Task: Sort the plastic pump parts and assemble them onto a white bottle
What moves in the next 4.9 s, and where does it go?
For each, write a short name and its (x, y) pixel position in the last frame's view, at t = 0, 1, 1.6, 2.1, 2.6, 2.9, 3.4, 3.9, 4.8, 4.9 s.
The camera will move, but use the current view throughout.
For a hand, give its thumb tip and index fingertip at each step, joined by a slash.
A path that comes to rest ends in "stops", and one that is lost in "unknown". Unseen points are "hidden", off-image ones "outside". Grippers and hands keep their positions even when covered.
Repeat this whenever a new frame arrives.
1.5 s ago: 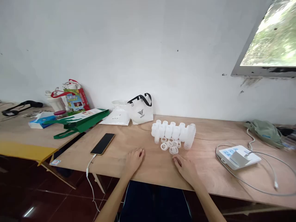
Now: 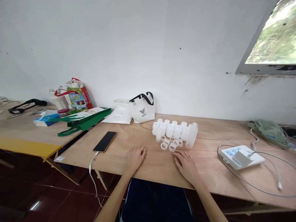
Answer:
left hand: (144, 149)/(143, 155) (144, 149)/(143, 155) (144, 149)/(143, 155) (144, 149)/(143, 155) (144, 149)/(143, 155) (144, 149)/(143, 155) (144, 148)/(143, 157) (142, 147)/(145, 142) (143, 145)/(145, 158) (142, 145)/(146, 157)
right hand: (176, 158)/(172, 155) (176, 158)/(172, 154) (176, 158)/(172, 155) (176, 158)/(172, 155) (176, 158)/(172, 155) (176, 158)/(172, 155) (176, 158)/(172, 155) (176, 158)/(172, 155) (177, 156)/(177, 162) (177, 157)/(177, 164)

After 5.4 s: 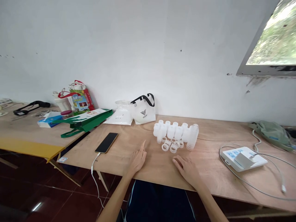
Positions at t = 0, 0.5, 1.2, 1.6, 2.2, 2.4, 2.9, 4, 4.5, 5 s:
white plastic bottle: (156, 129) (156, 129) (156, 129) (156, 129) (156, 129) (156, 129) (159, 131) (144, 138) (159, 154) (162, 157)
left hand: (144, 151)/(144, 141) (142, 157)/(150, 160) (143, 158)/(146, 164) (143, 156)/(149, 158) (143, 146)/(148, 141) (149, 133)/(155, 126) (156, 130)/(162, 126) (143, 137)/(141, 135) (159, 160)/(157, 155) (162, 165)/(161, 160)
right hand: (175, 160)/(174, 163) (167, 151)/(167, 146) (174, 142)/(174, 140) (179, 153)/(177, 148) (177, 154)/(175, 145) (177, 154)/(175, 145) (176, 155)/(174, 146) (177, 154)/(174, 146) (177, 154)/(174, 146) (175, 155)/(171, 148)

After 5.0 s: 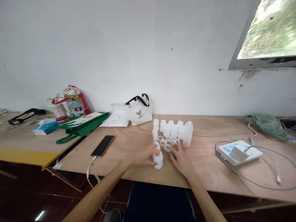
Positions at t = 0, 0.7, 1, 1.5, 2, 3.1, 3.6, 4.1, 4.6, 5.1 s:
white plastic bottle: (158, 157) (167, 157) (170, 154) (174, 151) (172, 154) stops
white plastic collar ring: (167, 148) (173, 152) (182, 160) (164, 164) (161, 153) (161, 158) stops
left hand: (157, 165)/(157, 160) (166, 165)/(165, 159) (170, 158)/(170, 154) (170, 156)/(177, 149) (152, 158)/(160, 154) (160, 165)/(162, 160) (151, 156)/(153, 153) (152, 157)/(154, 154) (154, 160)/(156, 159) (154, 159)/(157, 157)
right hand: (172, 154)/(167, 147) (176, 155)/(171, 152) (187, 167)/(181, 163) (169, 171)/(163, 165) (164, 165)/(160, 155) (181, 151)/(178, 140) (179, 153)/(175, 147) (179, 154)/(175, 150) stops

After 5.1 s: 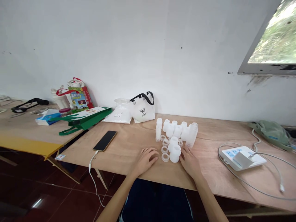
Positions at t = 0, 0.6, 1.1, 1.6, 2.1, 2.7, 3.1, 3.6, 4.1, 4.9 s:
clear silicone nipple: hidden hidden hidden hidden (152, 129) (153, 151) (152, 150) (151, 161) (154, 157) (156, 154)
clear silicone nipple: hidden hidden hidden hidden (153, 127) (154, 150) (153, 147) (153, 153) (155, 151) (157, 149)
left hand: (156, 157)/(159, 156) (160, 134)/(158, 127) (159, 131)/(159, 126) (158, 128)/(157, 124) (155, 130)/(153, 126) (155, 154)/(157, 149) (154, 150)/(157, 145) (152, 168)/(153, 158) (156, 159)/(157, 155) (157, 156)/(159, 154)
right hand: (180, 154)/(177, 152) (180, 154)/(176, 152) (180, 154)/(177, 152) (180, 154)/(176, 152) (180, 154)/(177, 153) (182, 152)/(178, 149) (181, 152)/(177, 149) (180, 153)/(177, 151) (187, 146)/(185, 144) (190, 130)/(196, 127)

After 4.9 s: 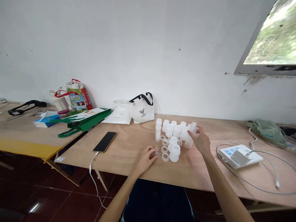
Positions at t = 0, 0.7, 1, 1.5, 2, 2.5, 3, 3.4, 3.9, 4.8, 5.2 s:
clear plastic bottle cap: (193, 128) (211, 130) (202, 139) (198, 138) (184, 148) (188, 146) (184, 157) (185, 153) (188, 175) (190, 166) (190, 162)
clear plastic bottle cap: hidden (205, 130) (198, 140) (194, 139) (182, 147) stops
left hand: (158, 156)/(159, 153) (157, 155)/(159, 153) (157, 155)/(159, 153) (157, 155)/(159, 153) (157, 155)/(159, 152) (156, 155)/(159, 152) (151, 157)/(157, 150) (150, 153)/(155, 150) stops
right hand: (189, 130)/(195, 126) (201, 132)/(210, 128) (194, 141)/(201, 137) (191, 142)/(197, 138) (180, 151)/(183, 145) (185, 148)/(187, 142) (183, 162)/(182, 156) (189, 149)/(186, 152) (192, 150)/(186, 150) unknown

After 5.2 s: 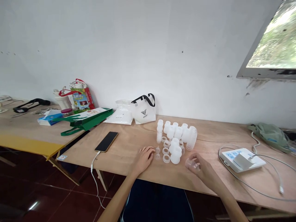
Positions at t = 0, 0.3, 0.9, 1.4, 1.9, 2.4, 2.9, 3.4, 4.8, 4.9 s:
white plastic collar ring: (166, 158) (166, 158) (166, 158) (166, 158) (166, 158) (166, 159) (163, 159) (158, 153) (158, 161) (159, 161)
clear plastic bottle cap: (191, 164) (184, 160) stops
left hand: (152, 154)/(156, 153) (152, 154)/(156, 153) (152, 154)/(156, 153) (152, 154)/(156, 153) (151, 153)/(156, 152) (163, 162)/(166, 160) (160, 162)/(163, 162) (159, 159)/(157, 158) (155, 155)/(158, 154) (157, 157)/(159, 157)
right hand: (187, 164)/(189, 162) (182, 162)/(181, 156) (189, 156)/(186, 157) (189, 156)/(186, 158) (189, 157)/(185, 158) (189, 156)/(187, 155) (194, 150)/(195, 146) (173, 173)/(167, 168) (155, 166)/(159, 162) (155, 165)/(159, 161)

